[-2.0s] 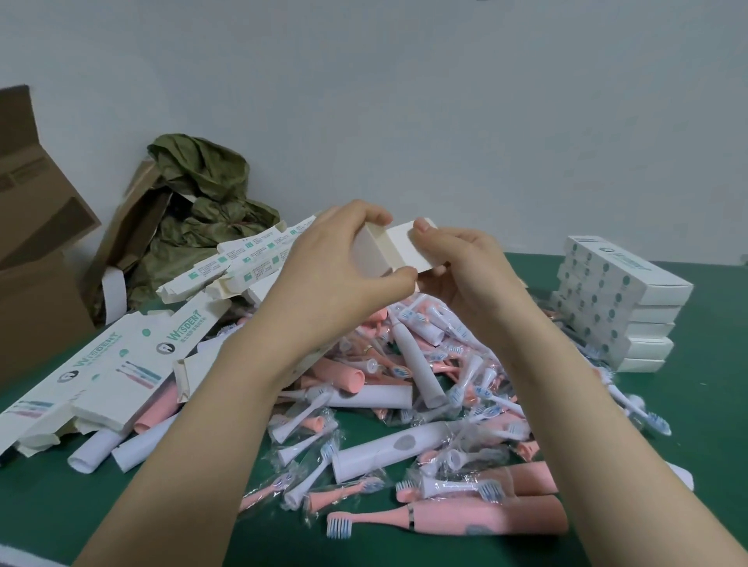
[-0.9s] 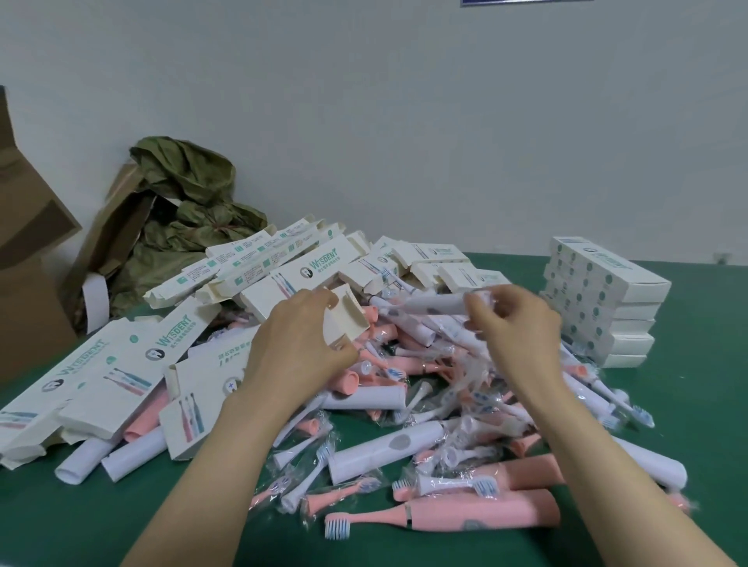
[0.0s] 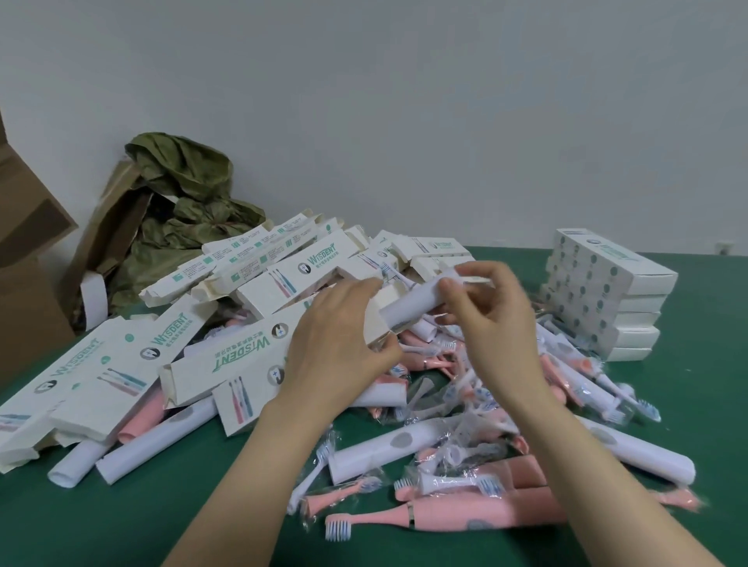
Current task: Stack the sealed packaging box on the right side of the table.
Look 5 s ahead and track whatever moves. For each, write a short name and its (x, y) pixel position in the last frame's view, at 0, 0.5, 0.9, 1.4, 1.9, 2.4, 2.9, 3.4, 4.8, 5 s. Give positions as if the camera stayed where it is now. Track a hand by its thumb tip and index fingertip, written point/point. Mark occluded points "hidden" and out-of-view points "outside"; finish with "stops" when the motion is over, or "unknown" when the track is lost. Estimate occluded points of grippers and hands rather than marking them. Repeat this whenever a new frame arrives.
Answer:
white Wisdent toothbrush box: (292, 365) (289, 364) (286, 366) (279, 365) (279, 365) (276, 372) (266, 376) (261, 382) (279, 374) (277, 373)
white brush head in clear wrapper: hidden hidden hidden hidden (418, 268) (381, 295) (347, 302) hidden hidden hidden
white brush head in clear wrapper: hidden hidden hidden hidden hidden hidden hidden hidden (386, 296) (370, 310)
left hand: (387, 336)/(379, 281) (371, 341)/(358, 277) (371, 336)/(355, 281) (369, 336)/(354, 281) (369, 338)/(355, 281) (369, 339)/(348, 280) (353, 333)/(339, 277) (336, 325)/(330, 276) (370, 343)/(349, 279) (365, 347)/(350, 279)
right hand: (445, 280)/(453, 269) (444, 284)/(419, 294) (434, 306)/(435, 308) (395, 296)/(393, 277) (409, 283)/(420, 270) (388, 297)/(390, 280) (349, 302)/(342, 285) (327, 313)/(314, 323) (387, 286)/(401, 280) (351, 311)/(360, 301)

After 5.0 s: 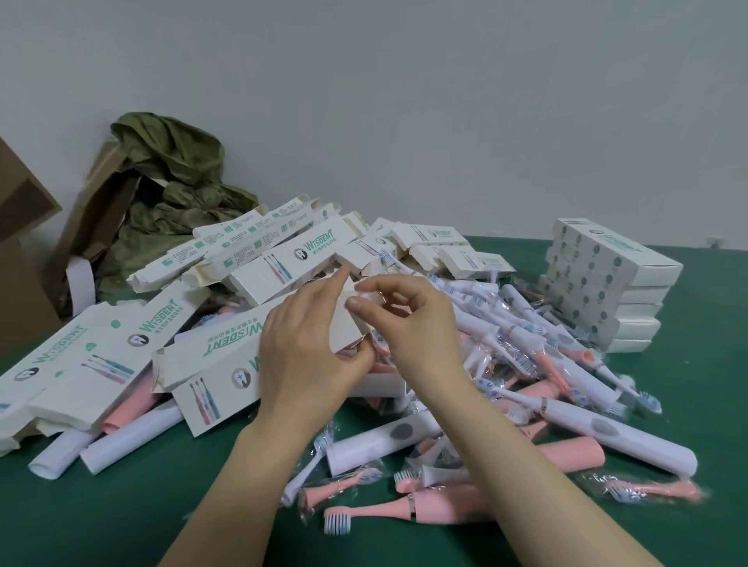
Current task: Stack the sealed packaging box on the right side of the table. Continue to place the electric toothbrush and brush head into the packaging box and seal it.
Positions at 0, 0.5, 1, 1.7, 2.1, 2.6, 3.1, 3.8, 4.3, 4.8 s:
white Wisdent toothbrush box: (267, 362) (261, 364) (284, 364) (280, 361) (281, 361) (287, 354) (676, 185) (626, 224) (643, 224) (643, 224)
white Wisdent toothbrush box: (240, 334) (240, 334) (240, 334) (240, 334) (240, 334) (240, 334) (240, 334) (240, 334) (240, 334) (259, 334)
left hand: (360, 336)/(345, 265) (354, 328)/(340, 263) (383, 358)/(367, 265) (374, 344)/(350, 268) (359, 335)/(351, 281) (363, 344)/(352, 272) (399, 336)/(410, 314) (393, 342)/(402, 329) (399, 339)/(409, 327) (348, 332)/(322, 272)
right hand: (345, 298)/(356, 288) (349, 292)/(330, 322) (388, 305)/(377, 320) (376, 303)/(359, 282) (371, 304)/(355, 278) (348, 332)/(345, 277) (658, 173)/(709, 192) (658, 233)/(695, 254) (671, 213)/(705, 212) (439, 291)/(444, 284)

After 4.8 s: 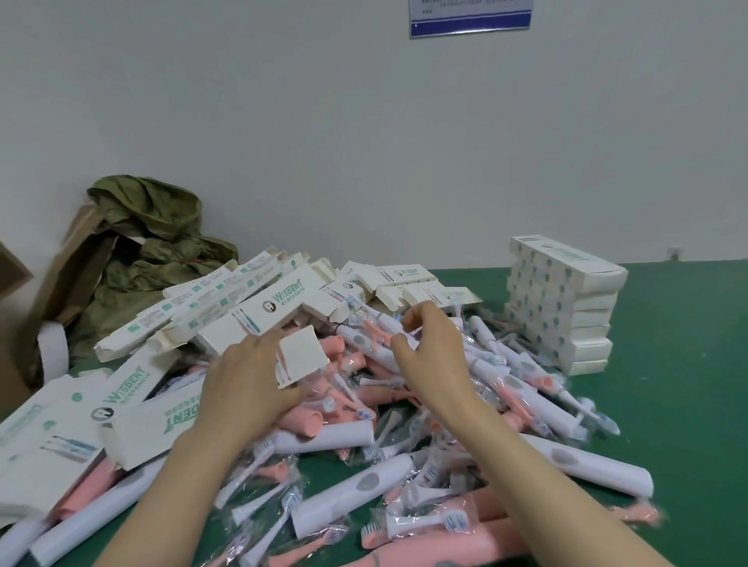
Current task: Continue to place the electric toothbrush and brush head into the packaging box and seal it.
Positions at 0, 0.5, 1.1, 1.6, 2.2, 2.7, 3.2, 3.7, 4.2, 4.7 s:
white Wisdent toothbrush box: (216, 395) (335, 326) (290, 327) (395, 293) (346, 331) (373, 325) (356, 332) (344, 336) (327, 337) (354, 338)
left hand: (313, 381)/(285, 323) (295, 349)/(218, 257) (258, 286)/(264, 273) (389, 355)/(363, 305) (382, 349)/(353, 284) (403, 340)/(398, 292) (382, 344)/(383, 306) (377, 355)/(374, 304) (375, 352)/(370, 290) (366, 343)/(369, 298)
right hand: (396, 333)/(400, 326) (414, 320)/(395, 327) (374, 372)/(369, 355) (392, 320)/(380, 330) (359, 324)/(322, 352) (397, 304)/(381, 275) (376, 322)/(367, 286) (383, 319)/(369, 282) (377, 317)/(371, 273) (389, 322)/(392, 279)

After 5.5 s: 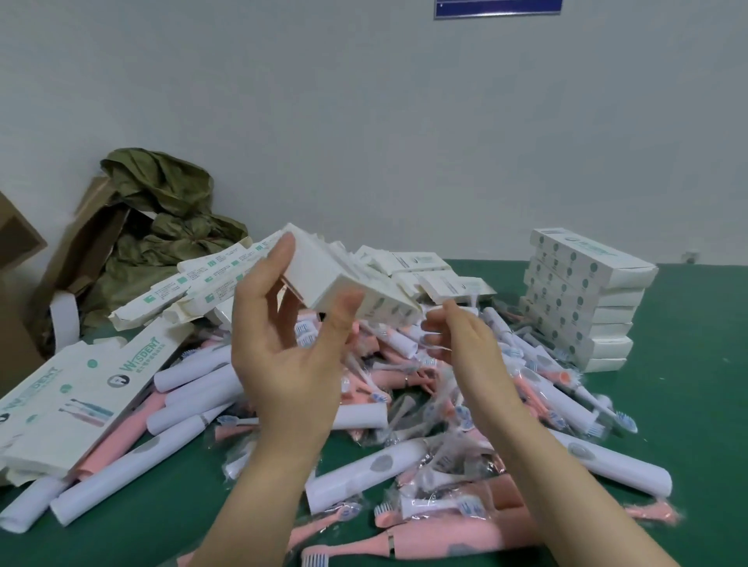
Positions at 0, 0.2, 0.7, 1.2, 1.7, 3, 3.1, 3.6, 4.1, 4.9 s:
white Wisdent toothbrush box: (348, 281) (337, 303) (306, 368) (318, 367) (297, 375) (229, 400) (237, 395) (264, 392) (277, 379) (277, 400)
white electric toothbrush: (382, 463) (382, 463) (382, 463) (382, 463) (382, 463) (453, 295) (454, 290) (365, 322) hidden hidden
left hand: (354, 286)/(298, 236) (285, 310)/(233, 271) (365, 371)/(372, 267) (355, 388)/(364, 318) (414, 322)/(371, 310) (325, 372)/(318, 316) (335, 375)/(325, 318) (354, 357)/(337, 297) (355, 345)/(337, 291) (363, 377)/(352, 324)
right hand: (443, 298)/(420, 316) (423, 294)/(398, 305) (354, 340)/(364, 313) (413, 289)/(395, 323) (408, 304)/(393, 344) (486, 261)/(530, 229) (497, 258)/(540, 233) (370, 316)/(385, 295) (457, 349)/(434, 345) (428, 346)/(424, 342)

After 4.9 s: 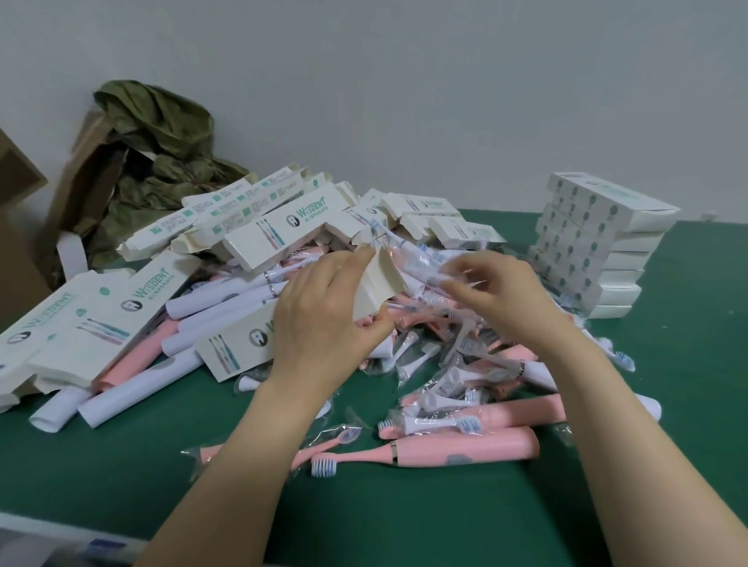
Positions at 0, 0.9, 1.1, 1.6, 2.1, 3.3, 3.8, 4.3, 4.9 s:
white Wisdent toothbrush box: (292, 321) (278, 323) (275, 323) (274, 326) (269, 323) (285, 319) (282, 320) (273, 321) (302, 318)
white brush head in clear wrapper: (427, 271) (383, 236) (371, 239) (367, 243) hidden hidden hidden hidden hidden
white brush head in clear wrapper: hidden hidden hidden hidden hidden (412, 240) (374, 272) hidden hidden
left hand: (376, 304)/(366, 253) (376, 314)/(353, 255) (372, 309)/(346, 250) (364, 317)/(345, 247) (355, 295)/(344, 247) (372, 315)/(351, 248) (373, 317)/(352, 248) (369, 310)/(350, 248) (388, 333)/(379, 254)
right hand: (441, 278)/(437, 275) (363, 264)/(377, 256) (351, 269)/(358, 268) (349, 275)/(346, 273) (353, 272)/(337, 270) (442, 240)/(442, 231) (392, 258)/(371, 253) (363, 289)/(347, 284) (402, 271)/(386, 284)

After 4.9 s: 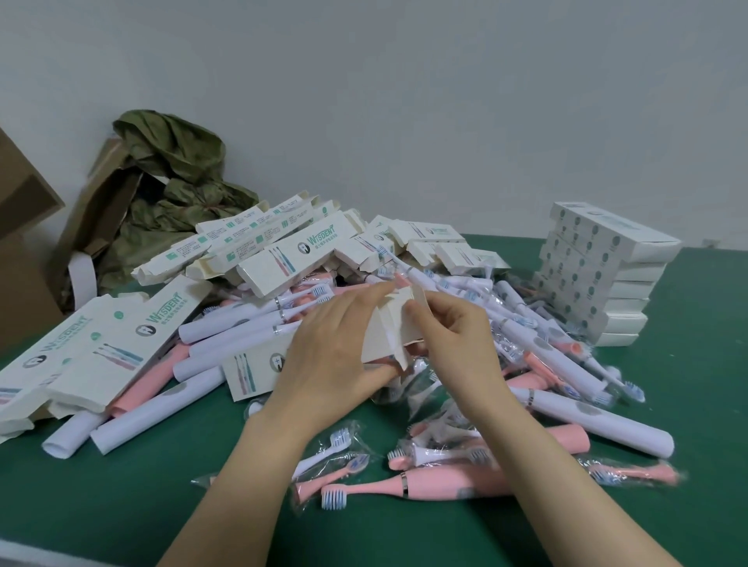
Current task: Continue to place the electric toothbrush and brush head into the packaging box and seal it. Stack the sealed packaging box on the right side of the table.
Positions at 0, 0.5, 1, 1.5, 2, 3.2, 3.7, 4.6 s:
white Wisdent toothbrush box: (313, 348) (315, 347) (317, 343) (328, 322) (657, 162) (643, 200) stops
white Wisdent toothbrush box: (299, 251) (299, 251) (299, 251) (299, 251) (299, 251) (310, 248) (275, 195) (410, 249)
left hand: (396, 362)/(388, 285) (408, 339)/(391, 279) (380, 340)/(369, 287) (388, 347)/(375, 277) (400, 350)/(410, 333) (287, 290)/(260, 244) (270, 242)/(221, 201) (451, 288)/(461, 213)
right hand: (410, 302)/(394, 314) (396, 303)/(380, 274) (378, 311)/(385, 269) (388, 336)/(380, 248) (645, 189)/(676, 199) (413, 339)/(419, 322) (419, 323)/(410, 312) (461, 222)/(441, 181)

